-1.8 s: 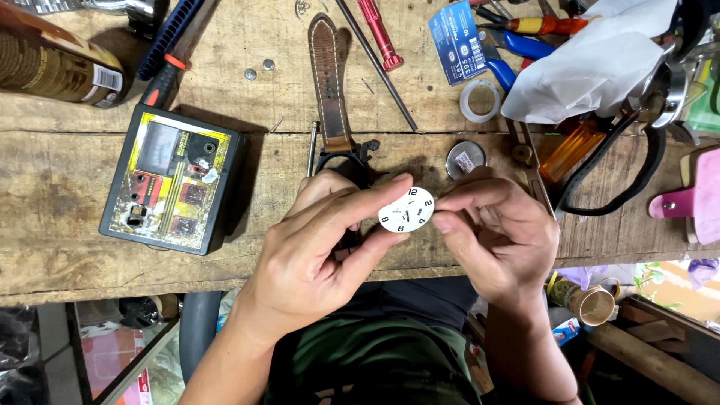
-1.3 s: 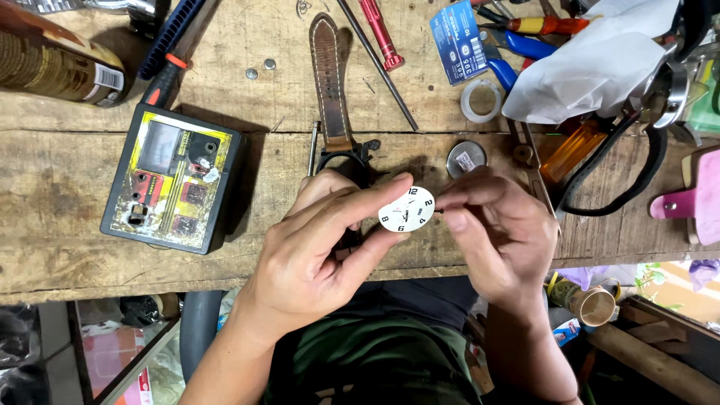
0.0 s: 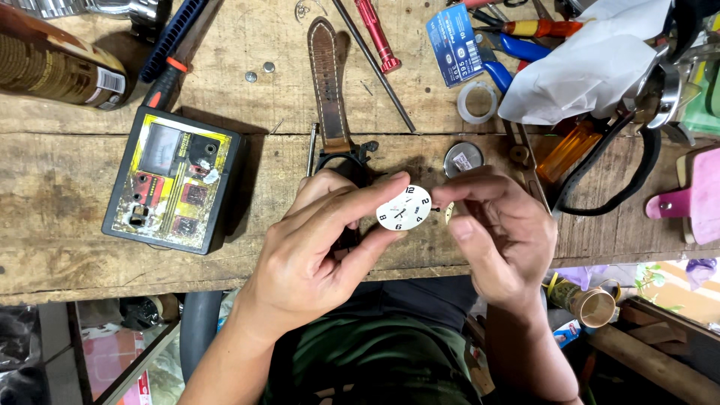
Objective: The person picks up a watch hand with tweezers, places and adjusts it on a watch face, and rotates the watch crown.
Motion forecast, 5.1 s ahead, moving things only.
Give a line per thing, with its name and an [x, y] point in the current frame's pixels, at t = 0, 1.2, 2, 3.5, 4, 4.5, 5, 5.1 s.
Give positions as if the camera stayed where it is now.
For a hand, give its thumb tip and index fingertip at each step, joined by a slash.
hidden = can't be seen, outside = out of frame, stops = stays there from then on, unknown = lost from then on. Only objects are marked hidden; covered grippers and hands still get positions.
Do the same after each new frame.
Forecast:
left hand: [398, 233]/[396, 179] [399, 233]/[395, 179] [400, 233]/[393, 179] [399, 233]/[396, 180] [394, 223]/[400, 180] [398, 244]/[389, 194] [337, 214]/[358, 164] [356, 219]/[359, 165]
right hand: [457, 220]/[445, 194] [433, 216]/[445, 205] [438, 219]/[445, 199] [440, 220]/[449, 200] [545, 196]/[554, 197] [517, 201]/[523, 187] [515, 217]/[526, 200] [494, 216]/[509, 195]

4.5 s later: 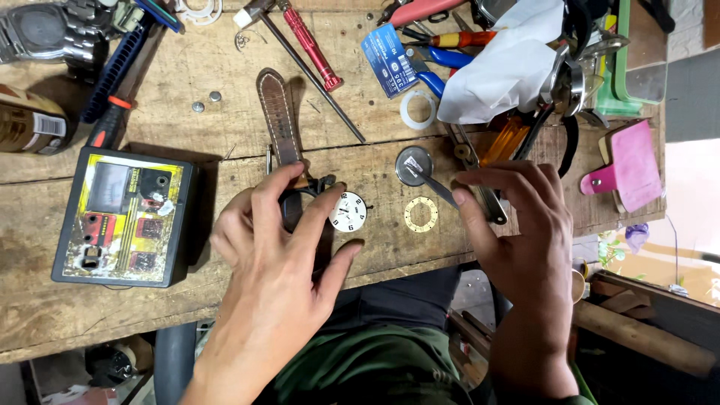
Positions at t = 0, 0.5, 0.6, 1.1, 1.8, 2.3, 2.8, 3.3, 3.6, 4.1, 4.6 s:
metal tweezers: [441, 191] [441, 191] [446, 196] [443, 198] [368, 215] [367, 213] stops
black watch case with brown leather strap: [294, 180] [280, 165] [280, 167] [274, 170] [282, 166] stops
slim silver screwdriver: [269, 162] [269, 162] [249, 157] [218, 169] stops
left hand: [356, 247]/[340, 200] [293, 225]/[306, 175] [311, 228]/[306, 176] [349, 232]/[328, 204] [337, 225]/[334, 204] [337, 224]/[339, 214] stops
right hand: [460, 192]/[462, 179] [461, 207]/[468, 191] [443, 209]/[452, 188] [446, 208]/[437, 189] [372, 217]/[366, 210] [375, 215]/[367, 210] [380, 213]/[368, 208] [385, 204]/[366, 205] [382, 202]/[368, 201] [387, 197]/[366, 203] [389, 198]/[366, 201]

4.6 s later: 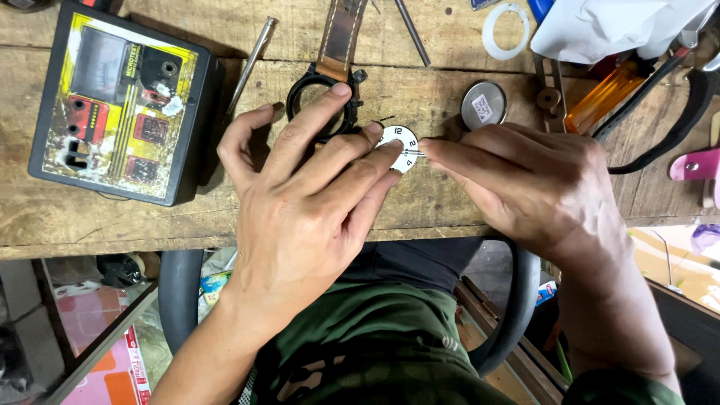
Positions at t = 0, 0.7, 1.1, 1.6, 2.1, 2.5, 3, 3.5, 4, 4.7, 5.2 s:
right hand: [453, 143]/[428, 142] [443, 146]/[428, 146] [443, 148]/[426, 146] [436, 158]/[423, 151] [432, 158]/[422, 154] [436, 153]/[428, 156] [435, 155]/[429, 155] [437, 155]/[429, 155] [436, 158]/[430, 155] [442, 157]/[438, 152] [437, 156]/[430, 156]

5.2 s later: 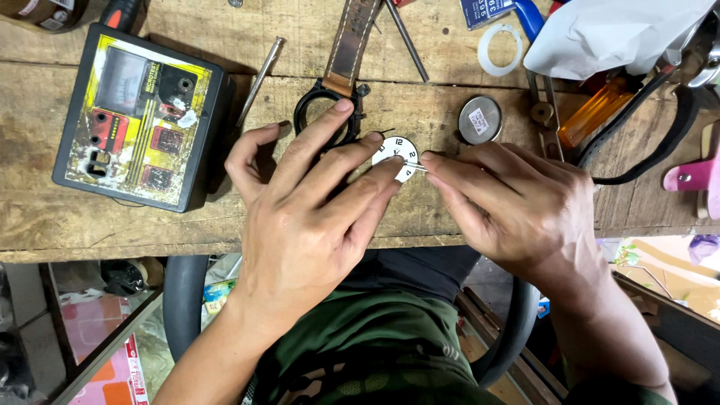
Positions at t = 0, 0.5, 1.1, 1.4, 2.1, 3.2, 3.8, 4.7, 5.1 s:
metal tweezers: [421, 166] [434, 160] [412, 150] [412, 152] [411, 149] hidden [422, 153] [455, 167] [463, 169]
right hand: [434, 166]/[427, 166] [445, 154]/[438, 152] [431, 138]/[422, 143] [438, 141]/[423, 140] [435, 133]/[423, 138] [449, 143]/[440, 131] [461, 156]/[434, 152] [453, 154]/[424, 155] [438, 159]/[428, 159]

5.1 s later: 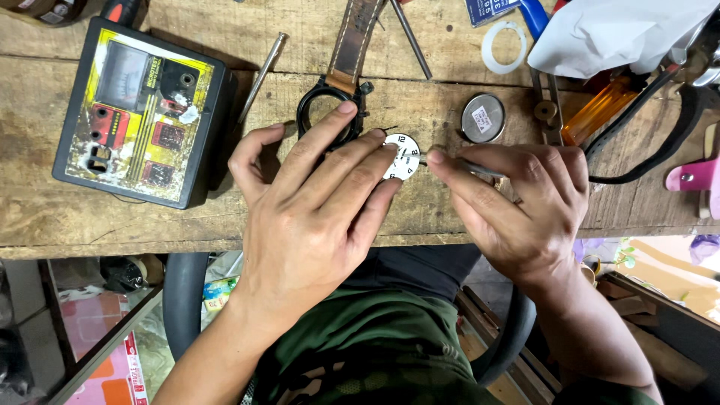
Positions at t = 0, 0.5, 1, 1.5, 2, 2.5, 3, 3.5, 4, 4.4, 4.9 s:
metal tweezers: [466, 166] [462, 162] [459, 160] [436, 159] [415, 158] [414, 159] [413, 161] [412, 161] [423, 161] [409, 161] [410, 160]
right hand: [441, 157]/[430, 157] [439, 151]/[426, 153] [439, 150]/[425, 152] [475, 144]/[449, 141] [455, 156]/[426, 160] [448, 160]/[423, 161] [452, 164]/[420, 164] [458, 166]/[416, 165] [460, 165]/[431, 165] [450, 173]/[417, 167] [446, 173]/[417, 167]

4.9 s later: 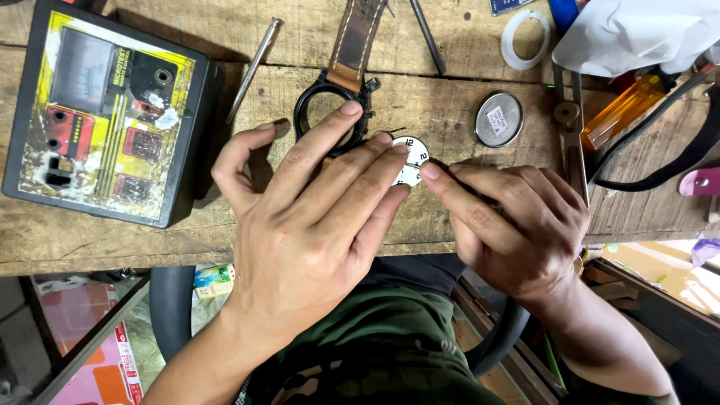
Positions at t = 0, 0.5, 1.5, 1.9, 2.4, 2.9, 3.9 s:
metal tweezers: [417, 166] [417, 167] [464, 88] [491, 43] [475, 21] [454, 139] [428, 135]
black watch case with brown leather strap: [341, 88] [341, 88] [334, 94] [288, 80] [272, 82] [260, 69] [266, 75]
left hand: [404, 173]/[407, 153] [402, 174]/[405, 154] [409, 196]/[400, 168] [400, 181]/[369, 138] [345, 187]/[356, 139] [360, 193]/[374, 146] [370, 179]/[366, 137]
right hand: [458, 183]/[425, 174] [451, 178]/[427, 172] [513, 132]/[514, 136] [486, 59]/[485, 27] [464, 33]/outside [471, 143]/[457, 131] [454, 132]/[442, 123]

